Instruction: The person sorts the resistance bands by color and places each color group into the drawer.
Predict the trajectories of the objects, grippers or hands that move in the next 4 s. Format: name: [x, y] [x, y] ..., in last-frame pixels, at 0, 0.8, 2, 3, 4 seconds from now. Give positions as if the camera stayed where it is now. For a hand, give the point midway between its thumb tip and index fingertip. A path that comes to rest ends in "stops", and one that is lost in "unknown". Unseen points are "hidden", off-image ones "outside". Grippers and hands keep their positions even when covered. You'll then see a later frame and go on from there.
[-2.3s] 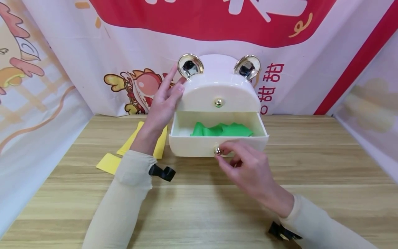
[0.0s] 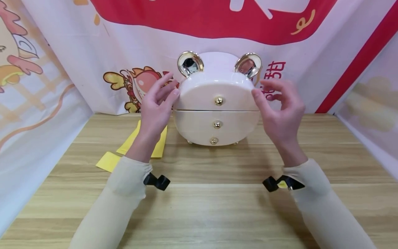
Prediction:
left hand: [172, 81] [187, 134] [209, 140] [213, 142] [212, 140]
right hand: [253, 86] [237, 91] [238, 92] stops

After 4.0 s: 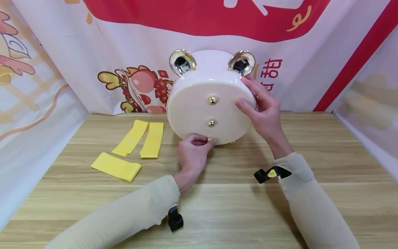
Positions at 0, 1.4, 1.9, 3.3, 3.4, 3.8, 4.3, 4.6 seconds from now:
left hand: [208, 140] [209, 140] [208, 140] [209, 140] [209, 140] [208, 142] [209, 147] [209, 151]

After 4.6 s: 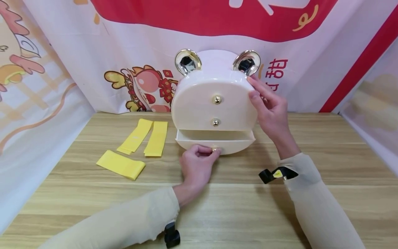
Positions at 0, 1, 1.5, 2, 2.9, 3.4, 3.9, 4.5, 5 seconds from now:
white bottom drawer with gold knob: [215, 143] [216, 150] stops
yellow resistance band: [156, 139] [156, 139] [156, 139] [156, 139] [156, 139] [156, 139] [156, 139] [156, 138] [157, 128]
left hand: [213, 150] [213, 160] [210, 161] [204, 161] [150, 106] [160, 115] [158, 122] [158, 121] [151, 111]

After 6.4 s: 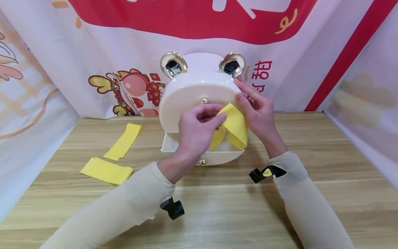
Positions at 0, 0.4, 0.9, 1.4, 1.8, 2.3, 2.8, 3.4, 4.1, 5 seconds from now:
yellow resistance band: [231, 126] [230, 129] [207, 141] [195, 144] [192, 147] [188, 146] stops
left hand: [221, 110] [214, 116] [194, 131] [183, 138] [176, 138] [144, 113] [134, 118] [129, 123] [129, 121] [126, 101]

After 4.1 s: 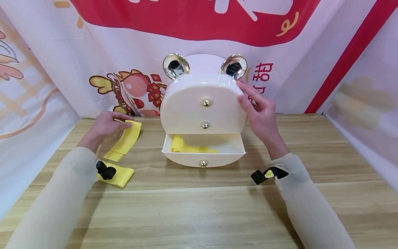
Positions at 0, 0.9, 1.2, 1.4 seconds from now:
yellow resistance band: [125, 140] [141, 127] [147, 122] hidden
left hand: [129, 122] [127, 102] [131, 97] [137, 93]

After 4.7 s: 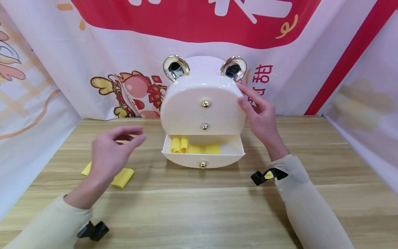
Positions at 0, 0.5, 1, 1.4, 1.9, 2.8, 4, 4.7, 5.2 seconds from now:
yellow resistance band: [118, 176] [118, 176] [107, 172] [111, 173] [114, 171] [131, 156] [196, 130] [235, 128] [225, 139]
left hand: [141, 131] [96, 148] [85, 158] [86, 162] [96, 158] [113, 139] [183, 117] [225, 113] [209, 129]

